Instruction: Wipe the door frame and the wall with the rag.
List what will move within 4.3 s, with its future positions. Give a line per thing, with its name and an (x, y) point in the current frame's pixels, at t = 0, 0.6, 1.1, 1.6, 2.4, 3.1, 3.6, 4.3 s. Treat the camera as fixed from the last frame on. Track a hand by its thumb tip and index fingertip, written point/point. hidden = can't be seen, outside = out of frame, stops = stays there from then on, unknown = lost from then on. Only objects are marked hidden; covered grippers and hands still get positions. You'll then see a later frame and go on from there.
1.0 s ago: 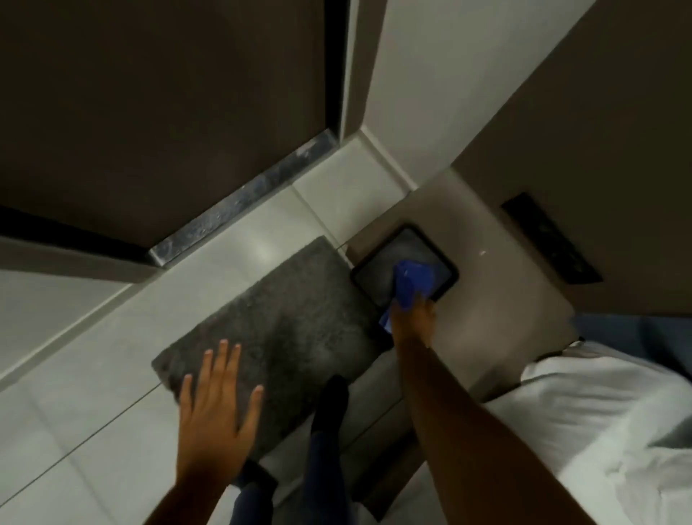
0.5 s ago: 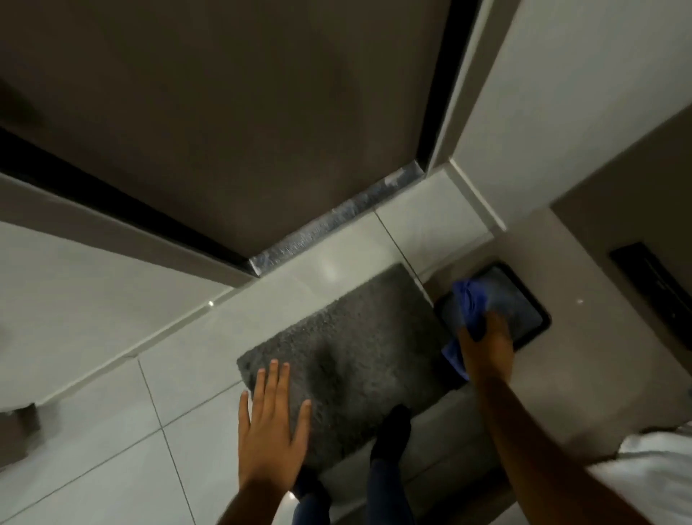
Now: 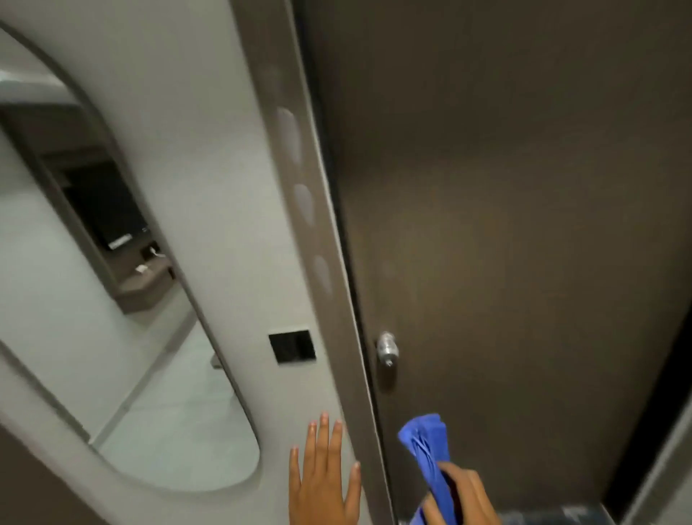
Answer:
blue rag: (428, 455) (281, 160) (276, 104) outside (322, 348) (268, 50) outside outside
left hand: (350, 447)/(336, 416) (258, 189)/(240, 141) (273, 194)/(255, 151) (273, 195)/(255, 152) (269, 191)/(254, 151) (266, 191)/(252, 150) (269, 194)/(256, 151) (486, 478)/(483, 426)
right hand: (415, 461)/(410, 417) (284, 193)/(283, 153) (268, 144)/(278, 87) outside (365, 354)/(320, 334) (275, 38)/(277, 70) (314, 56)/(319, 0) outside/(603, 518)

